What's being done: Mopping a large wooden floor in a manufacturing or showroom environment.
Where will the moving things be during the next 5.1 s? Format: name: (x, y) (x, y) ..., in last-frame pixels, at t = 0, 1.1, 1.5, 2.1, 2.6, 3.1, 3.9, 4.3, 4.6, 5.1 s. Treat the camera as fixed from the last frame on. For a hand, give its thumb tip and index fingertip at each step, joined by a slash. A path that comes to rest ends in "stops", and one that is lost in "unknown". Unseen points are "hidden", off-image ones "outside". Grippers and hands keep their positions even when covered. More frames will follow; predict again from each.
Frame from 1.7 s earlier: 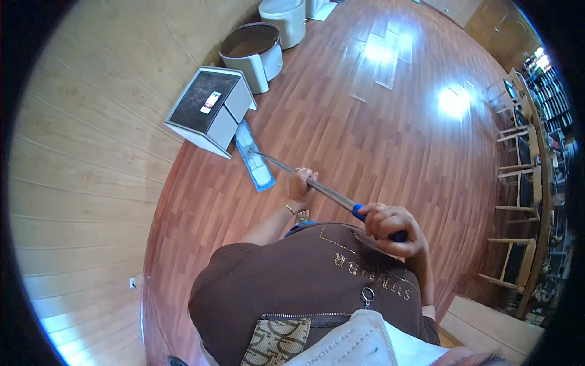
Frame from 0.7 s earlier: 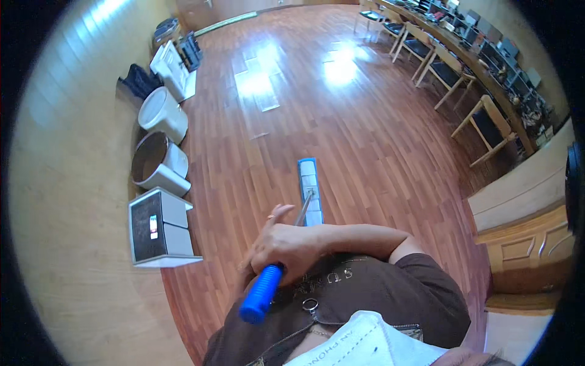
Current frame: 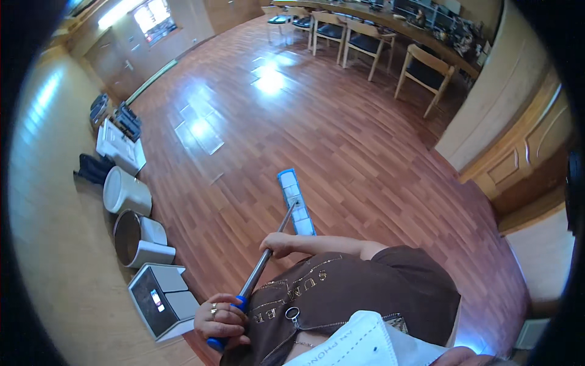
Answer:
blue flat mop with metal handle: (296, 203) (425, 159) (416, 172) (393, 105) (331, 85) (281, 118) (321, 81) (359, 70) (381, 78) (359, 77)
left hand: (253, 341)/(243, 331) (378, 162)/(379, 158) (353, 134)/(355, 133) (351, 93)/(348, 92) (334, 93)/(329, 90) (364, 102)/(357, 97) (356, 85)/(348, 83) (356, 78)/(352, 74) (359, 81)/(355, 79) (337, 81)/(334, 78)
right hand: (273, 256)/(270, 253) (396, 178)/(397, 185) (384, 192)/(389, 192) (369, 135)/(372, 135) (322, 134)/(321, 133) (297, 184)/(294, 182) (315, 137)/(314, 136) (344, 108)/(347, 106) (360, 109)/(364, 107) (337, 111)/(336, 107)

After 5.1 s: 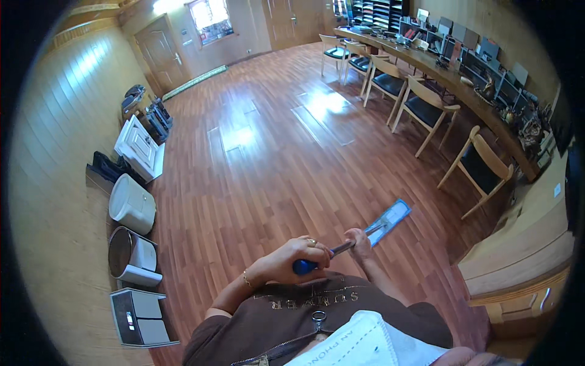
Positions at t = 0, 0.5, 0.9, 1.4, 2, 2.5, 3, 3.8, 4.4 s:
blue flat mop with metal handle: (385, 224) (269, 223) (212, 250) (214, 242) (195, 237) (169, 249) (174, 300) (238, 301) (176, 303)
left hand: (323, 276)/(320, 269) (286, 294)/(271, 290) (292, 270)/(279, 259) (291, 245)/(283, 241) (255, 236)/(251, 237) (223, 248)/(219, 249) (230, 290)/(230, 290) (300, 341)/(301, 338) (246, 334)/(245, 332)
right hand: (346, 240)/(347, 234) (276, 251)/(272, 245) (274, 253)/(259, 239) (295, 257)/(306, 252) (251, 254)/(258, 256) (217, 280)/(224, 278) (243, 331)/(251, 329) outside outside

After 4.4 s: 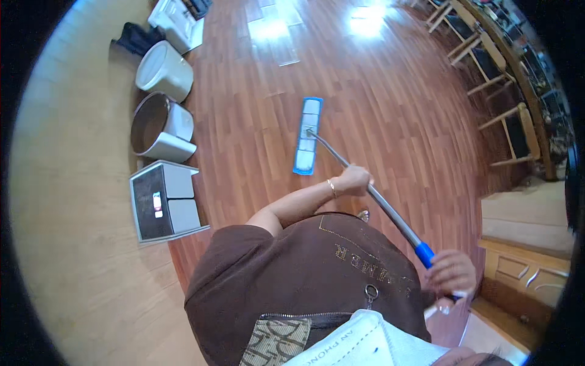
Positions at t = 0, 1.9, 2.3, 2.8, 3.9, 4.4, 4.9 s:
blue flat mop with metal handle: (308, 135) (358, 289) (264, 286) (191, 280) (210, 364) (205, 361) outside
left hand: (363, 190)/(361, 187) (374, 314)/(369, 309) (327, 303)/(323, 299) (262, 280)/(257, 279) (265, 343)/(264, 341) (248, 333)/(246, 332) (288, 357)/(281, 352)
right hand: (433, 307)/(436, 290) outside outside outside outside outside outside

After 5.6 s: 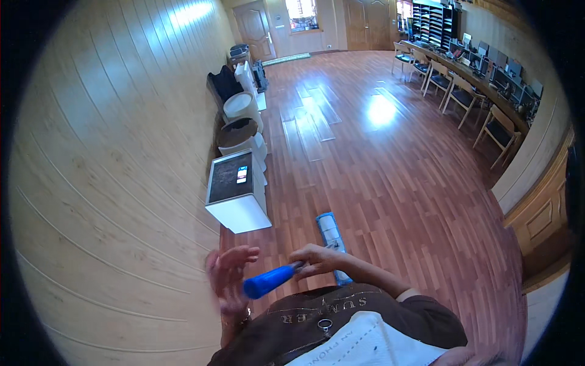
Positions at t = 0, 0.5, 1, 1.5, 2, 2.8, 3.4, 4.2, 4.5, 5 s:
blue flat mop with metal handle: (335, 247) (314, 256) (389, 296) outside hidden hidden outside (224, 354) (202, 348) outside
left hand: (221, 299)/(229, 250) (237, 337)/(232, 319) outside/(272, 351) outside outside outside outside outside outside outside
right hand: (296, 280)/(297, 267) (293, 281)/(295, 279) (326, 297)/(329, 295) (379, 363)/outside outside outside outside (222, 348)/(224, 339) (214, 345)/(214, 338) (246, 356)/(253, 354)

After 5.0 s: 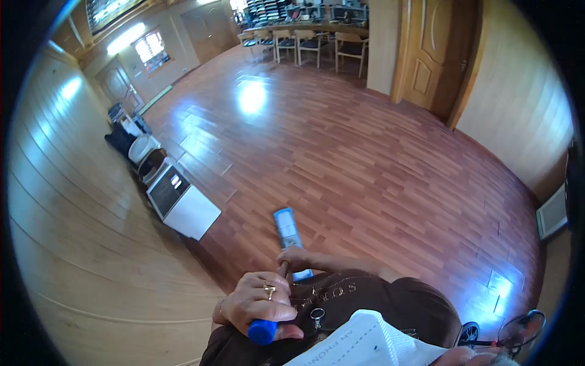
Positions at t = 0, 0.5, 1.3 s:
blue flat mop with metal handle: (292, 242) (421, 239) (466, 281)
left hand: (303, 334)/(293, 317) (406, 296)/(412, 283) (446, 287)/(449, 279)
right hand: (280, 272)/(284, 267) (386, 257)/(390, 253) (442, 278)/(443, 276)

